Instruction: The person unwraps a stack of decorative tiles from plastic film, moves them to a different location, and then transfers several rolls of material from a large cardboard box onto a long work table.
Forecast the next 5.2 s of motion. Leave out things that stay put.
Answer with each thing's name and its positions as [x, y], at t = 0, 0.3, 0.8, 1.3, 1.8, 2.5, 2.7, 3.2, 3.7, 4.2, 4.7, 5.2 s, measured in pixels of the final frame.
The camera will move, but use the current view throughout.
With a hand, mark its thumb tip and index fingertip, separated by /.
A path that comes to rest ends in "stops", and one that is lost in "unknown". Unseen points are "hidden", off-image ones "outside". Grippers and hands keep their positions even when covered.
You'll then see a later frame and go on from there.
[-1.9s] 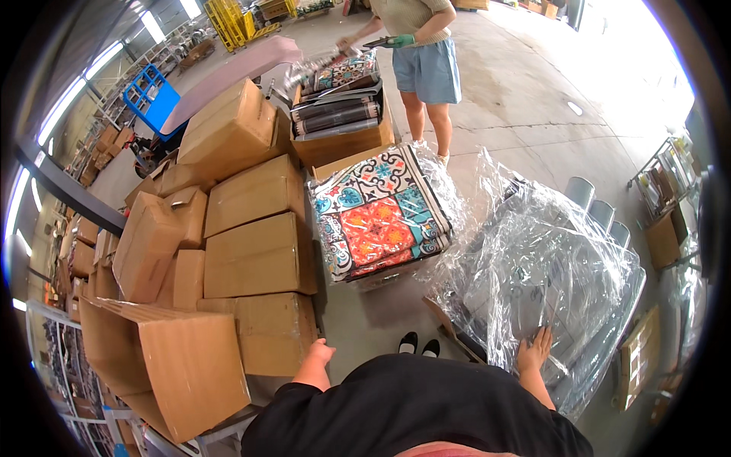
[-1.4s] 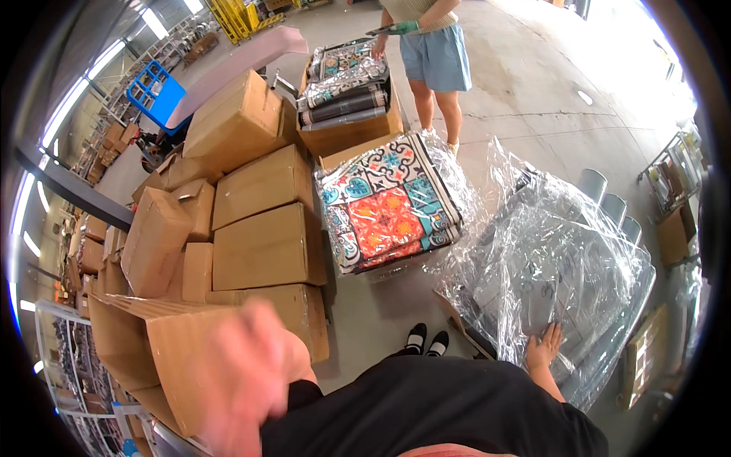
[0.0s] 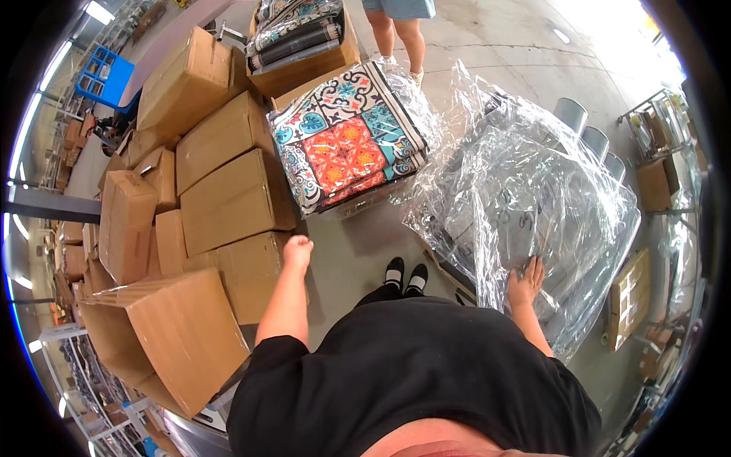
orange patterned mats in plastic: [348, 137] [348, 137] [336, 137] [312, 137] [320, 137] [310, 133] [317, 128] [319, 128] [346, 164] stops
grey and teal patterned mat in plastic: [291, 14] [291, 14] [291, 14] [291, 14] [291, 14] [291, 14] [291, 14] [291, 14] [291, 14] [325, 92] [331, 94] [331, 94]
clear plastic bag: [537, 228] [537, 228] [537, 228] [537, 228] [537, 228] [537, 228] [537, 228] [537, 228] [537, 228] [537, 228] [482, 337] [496, 363]
left hand: [312, 241]/[308, 238] [310, 249]/[304, 248] [337, 190]/[331, 192] [332, 180]/[325, 177] [333, 193]/[325, 193] [337, 174]/[339, 174] [343, 179]/[341, 179] [322, 196]/[304, 196] [284, 178]/[268, 178] [305, 183]/[296, 170] [428, 296]/[427, 287] [399, 341]/[402, 344]
right hand: [515, 274]/[536, 257] [515, 275]/[535, 258] [527, 283]/[549, 271] [520, 277]/[537, 265] [509, 270]/[523, 258] [505, 270]/[517, 261] [502, 267]/[508, 259] [485, 261]/[497, 255] [490, 256]/[508, 250] [559, 377]/[580, 394] [552, 364]/[558, 371] outside/[435, 453]

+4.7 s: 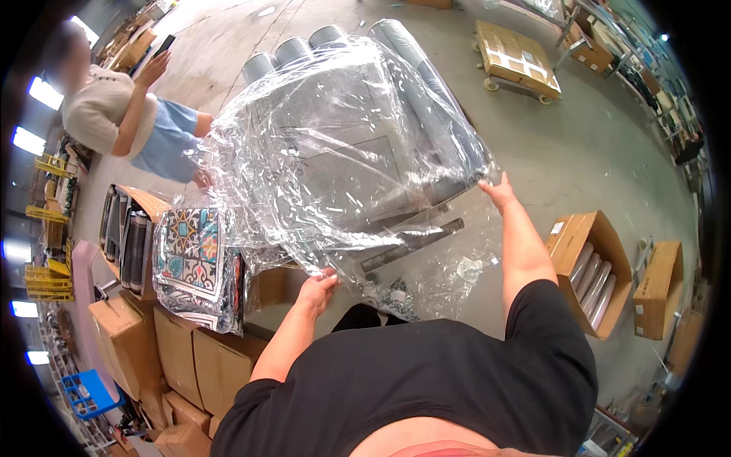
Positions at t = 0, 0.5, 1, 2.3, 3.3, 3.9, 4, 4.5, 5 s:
clear plastic bag: [417, 240] [442, 240] [493, 250] [540, 135] [462, 6] outside outside outside hidden
left hand: [333, 277]/[333, 272] [355, 314]/[361, 312] [417, 242]/[419, 220] [554, 134]/[555, 126] outside outside outside outside outside
right hand: [480, 185]/[499, 177] [530, 317]/[524, 320] [578, 332]/[593, 317] [580, 121]/[567, 104] outside outside outside outside outside

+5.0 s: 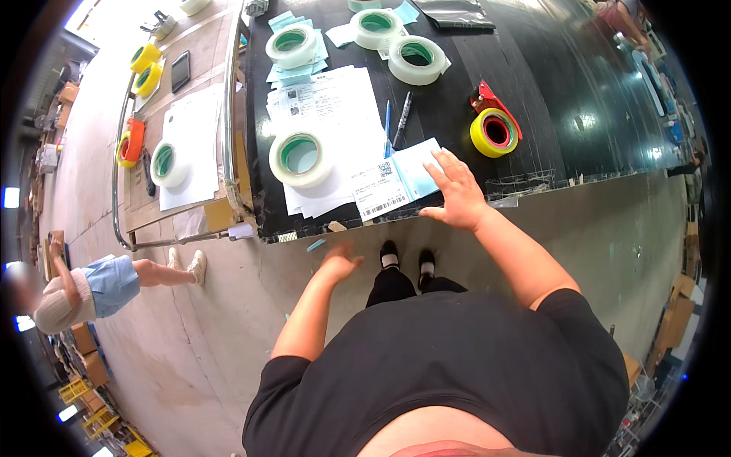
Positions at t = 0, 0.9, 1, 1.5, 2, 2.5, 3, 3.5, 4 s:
stack of shipping labels: [397, 179] [404, 189] [404, 186] [435, 184] [377, 176] [369, 171] [407, 157] [407, 157] hidden
clear tape roll with green core: [300, 158] [300, 158] [300, 158] [300, 158] [300, 158] [303, 161] [321, 169] hidden hidden
left hand: [359, 259]/[350, 247] [380, 232]/[369, 199] [380, 229]/[373, 201] unknown
right hand: [428, 209]/[429, 165] [428, 216]/[421, 187] [427, 212]/[422, 183] [444, 184]/[417, 174] [379, 183]/[371, 166] [370, 178]/[381, 145] [447, 216]/[449, 193] [513, 274]/[518, 263] [496, 340]/[493, 339]

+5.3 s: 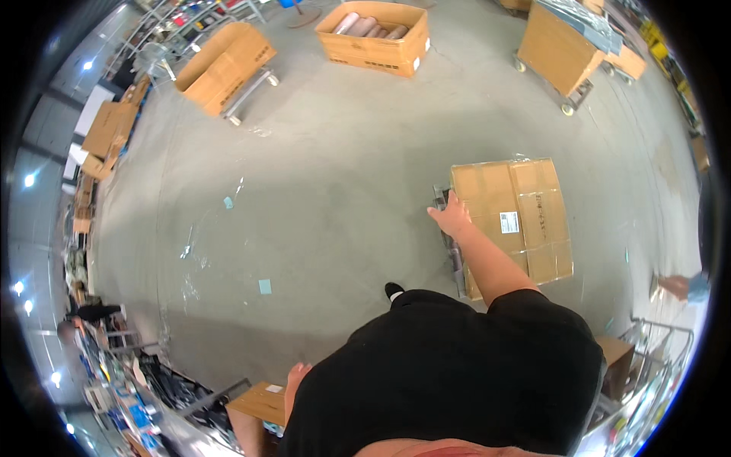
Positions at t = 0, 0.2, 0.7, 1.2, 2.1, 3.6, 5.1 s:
large open cardboard box of rolls: [373, 38] [373, 38] [373, 38] [373, 38] [380, 35] [342, 129] [309, 175]
pink rolled mat: hidden hidden [384, 30] [384, 30] [384, 30] [384, 30] [326, 197]
pink rolled mat: hidden hidden [404, 31] [404, 31] [404, 31] [404, 31] [349, 236]
left hand: [310, 359]/[299, 352] [283, 337]/[276, 330] [231, 192]/[231, 192] [277, 111]/[275, 112] [351, 44]/[354, 43] [288, 163]/[292, 160] [305, 204]/[314, 193]
right hand: [427, 214]/[449, 193] [410, 174]/[435, 157] [378, 168]/[388, 168] [395, 133]/[401, 132] [392, 47]/[392, 45] [325, 191]/[326, 189] [331, 230]/[340, 248]

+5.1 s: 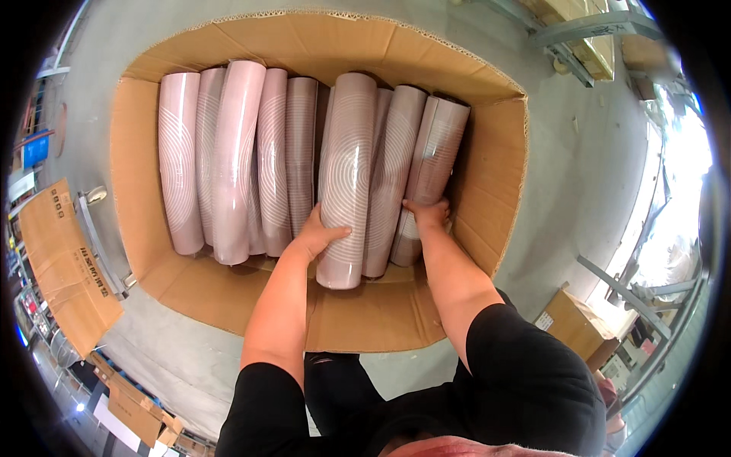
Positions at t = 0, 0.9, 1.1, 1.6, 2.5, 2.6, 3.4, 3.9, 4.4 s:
pink rolled mat: [429, 177] [652, 380] hidden [664, 369] hidden hidden hidden hidden [669, 363]
pink rolled mat: [380, 120] [380, 120] [380, 120] [380, 120] [380, 120] [380, 120] [357, 173] [293, 190] outside
pink rolled mat: [392, 181] [392, 181] [392, 181] [392, 181] [392, 181] [392, 181] [382, 190] [352, 203] hidden
pink rolled mat: hidden hidden hidden hidden [404, 151] [404, 151] [377, 103] [344, 51] hidden
left hand: [345, 232]/[320, 203] outside/[606, 428] unknown
right hand: [404, 203]/[439, 203] [635, 415]/[630, 363] unknown

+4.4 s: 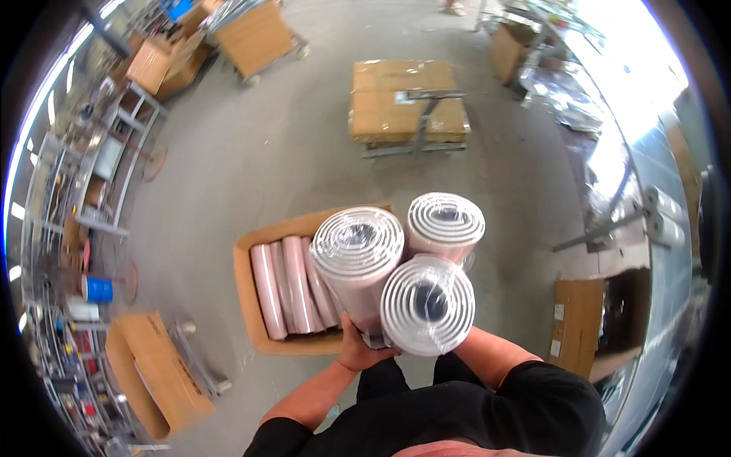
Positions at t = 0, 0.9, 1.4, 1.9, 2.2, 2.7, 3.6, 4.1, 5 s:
pink rolled mat: [359, 268] [662, 312] [677, 271] [677, 271] [677, 271] [665, 275] [686, 214] [643, 129] [635, 123]
pink rolled mat: [427, 306] [665, 349] [679, 313] [690, 228] [658, 156] [638, 158] [653, 178] stops
pink rolled mat: [444, 228] [646, 286] [681, 298] hidden [683, 179] [685, 169] stops
left hand: [397, 349]/[362, 305] [650, 350]/[663, 308] [673, 325]/[679, 297] [701, 224]/[696, 230] [665, 156]/[660, 157] [651, 158]/[644, 145] [673, 168]/[664, 170] [624, 130]/[626, 116] [479, 305]/[459, 309]
right hand: [410, 302]/[407, 277] [667, 340]/[663, 329] [685, 301]/[681, 291] [695, 241]/[688, 238] [672, 172]/[667, 177] [659, 277]/[660, 297] [693, 225]/[688, 221] [655, 191]/[663, 191] [655, 200]/[657, 187]

